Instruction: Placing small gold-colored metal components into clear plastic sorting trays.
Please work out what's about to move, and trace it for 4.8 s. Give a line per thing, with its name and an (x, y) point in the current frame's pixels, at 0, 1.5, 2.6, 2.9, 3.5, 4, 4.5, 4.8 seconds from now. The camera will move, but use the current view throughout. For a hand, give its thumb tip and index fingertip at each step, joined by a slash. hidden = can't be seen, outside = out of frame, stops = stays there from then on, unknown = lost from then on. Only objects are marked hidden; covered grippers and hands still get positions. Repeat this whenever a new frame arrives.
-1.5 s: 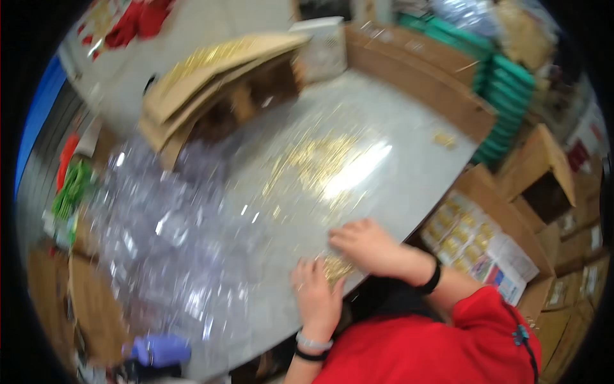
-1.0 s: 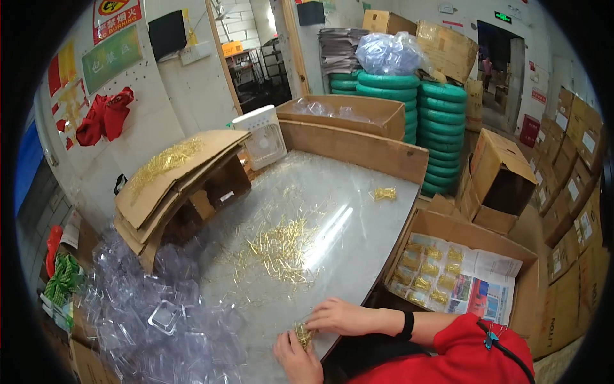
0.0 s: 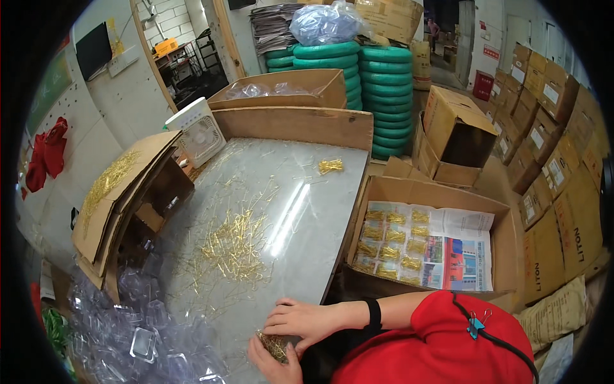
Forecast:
bunch of gold metal hooks: (274, 346) (282, 336) (278, 336) (279, 332) (276, 331) (285, 326) stops
clear plastic clamshell tray: (275, 348) (283, 337) (279, 337) (281, 334) (279, 331) (288, 326) stops
right hand: (299, 354)/(265, 334) (296, 341)/(267, 331) (300, 343)/(270, 323) (295, 337)/(267, 322) (299, 338)/(260, 319) (293, 321)/(273, 307) (305, 328)/(282, 310) (303, 312)/(288, 314)

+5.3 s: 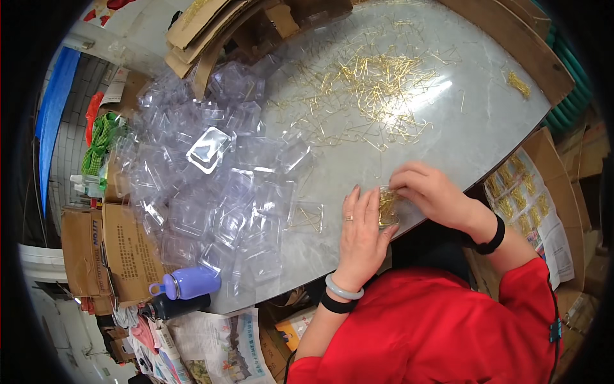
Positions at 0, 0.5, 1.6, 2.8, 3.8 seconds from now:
bunch of gold metal hooks: (388, 205) (389, 206) (389, 210) (376, 220) (375, 217)
clear plastic clamshell tray: (393, 208) (397, 209) (394, 212) (379, 223) (375, 219)
left hand: (393, 225)/(375, 187) (394, 225)/(375, 188) (394, 227)/(375, 191) (385, 233)/(351, 191) (373, 224)/(368, 194)
right hand: (404, 198)/(393, 186) (421, 212)/(420, 199) (415, 221)/(412, 206) (396, 228)/(378, 198) (386, 234)/(364, 198)

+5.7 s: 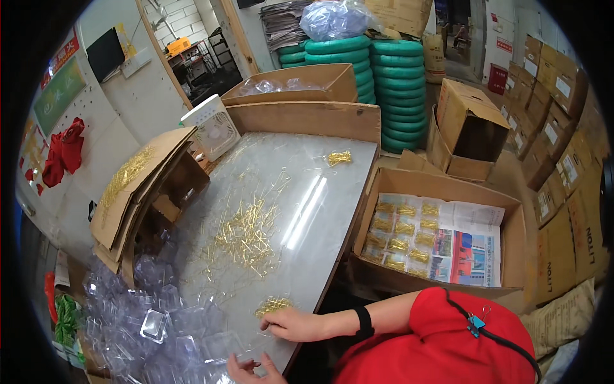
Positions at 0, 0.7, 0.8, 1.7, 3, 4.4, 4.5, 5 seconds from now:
bunch of gold metal hooks: (273, 306) (273, 306) (273, 306) (273, 306) (273, 306) (299, 358) (281, 344) (286, 324)
clear plastic clamshell tray: (261, 346) (273, 342) (273, 342) (277, 343) (290, 345) (300, 363) (281, 348) (287, 328)
left hand: (261, 355)/(237, 351) (264, 353)/(253, 345) (265, 348)/(255, 340) (260, 352)/(263, 338) (269, 353)/(277, 339) (301, 367)/(284, 346) (286, 356)/(271, 336) (305, 340)/(264, 329)
right hand: (270, 330)/(262, 328) (282, 325)/(263, 321) (274, 314)/(265, 308) (270, 328)/(263, 323) (304, 333)/(293, 328) (312, 357)/(285, 357) (296, 346)/(270, 343) (303, 334)/(266, 314)

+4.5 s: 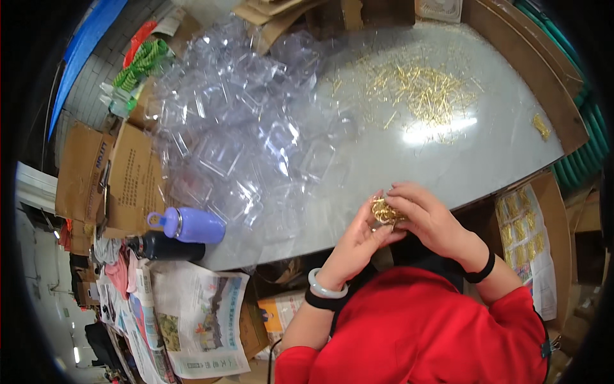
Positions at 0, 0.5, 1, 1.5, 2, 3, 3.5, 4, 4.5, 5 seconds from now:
bunch of gold metal hooks: (387, 211) (407, 197) (406, 200) (401, 203) stops
clear plastic clamshell tray: (389, 216) (410, 203) (412, 204) (408, 207) (411, 207) (408, 206) (402, 210) (412, 206) (408, 209) (406, 208)
left hand: (389, 228)/(387, 196) (407, 228)/(388, 184) (410, 224)/(393, 178) (408, 220)/(388, 181) (411, 223)/(392, 184) (411, 221)/(392, 183) (409, 222)/(393, 186) stops
right hand: (400, 227)/(390, 203) (414, 222)/(412, 174) (428, 203)/(430, 192) (427, 210)/(430, 198) (430, 203)/(432, 205) (417, 195)/(420, 190) (413, 197)/(411, 190) (418, 184)/(421, 180) (415, 198)/(417, 191) (411, 193)/(411, 185)

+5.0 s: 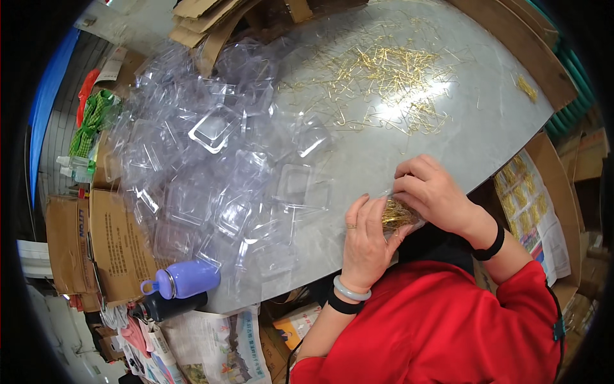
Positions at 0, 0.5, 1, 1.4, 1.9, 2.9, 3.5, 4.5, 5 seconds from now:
bunch of gold metal hooks: (396, 213) (397, 213) (399, 188) (390, 213) (388, 217) (392, 215) (391, 217) (381, 215) (386, 216)
clear plastic clamshell tray: (400, 215) (401, 215) (402, 191) (398, 215) (392, 220) (396, 215) (398, 216) (387, 219) (389, 219)
left hand: (407, 226)/(384, 197) (407, 226)/(385, 205) (406, 231)/(360, 195) (411, 235)/(374, 196) (407, 234)/(378, 201) (407, 231)/(377, 204) (405, 230)/(375, 199) (396, 229)/(371, 196) (397, 225)/(369, 197)
right hand: (403, 196)/(402, 189) (405, 198)/(402, 191) (423, 184)/(420, 170) (423, 202)/(422, 198) (409, 207)/(408, 202) (408, 202)/(396, 183) (406, 191)/(401, 181) (400, 205)/(403, 197) (386, 189)/(387, 184)

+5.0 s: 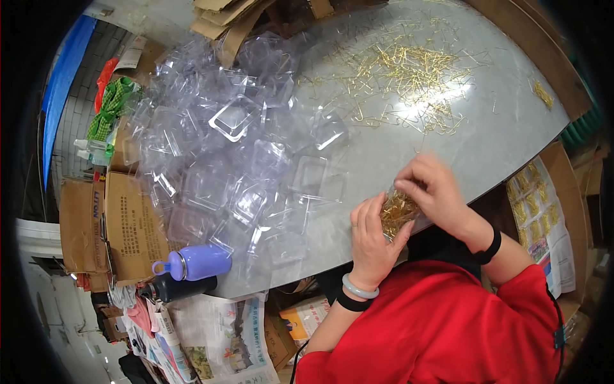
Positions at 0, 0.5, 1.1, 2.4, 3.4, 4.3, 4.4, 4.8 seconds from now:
left hand: (408, 222)/(382, 192) (408, 223)/(387, 192) (408, 225)/(377, 191) (409, 224)/(384, 193) (408, 225)/(384, 195) (408, 227)/(393, 202) (408, 228)/(391, 202) (380, 234)/(348, 181)
right hand: (399, 186)/(400, 181) (419, 195)/(419, 189) (400, 177)/(403, 174) (409, 195)/(410, 188) (420, 212)/(423, 202) (417, 203)/(419, 197) (416, 205)/(414, 194) (406, 236)/(391, 197)

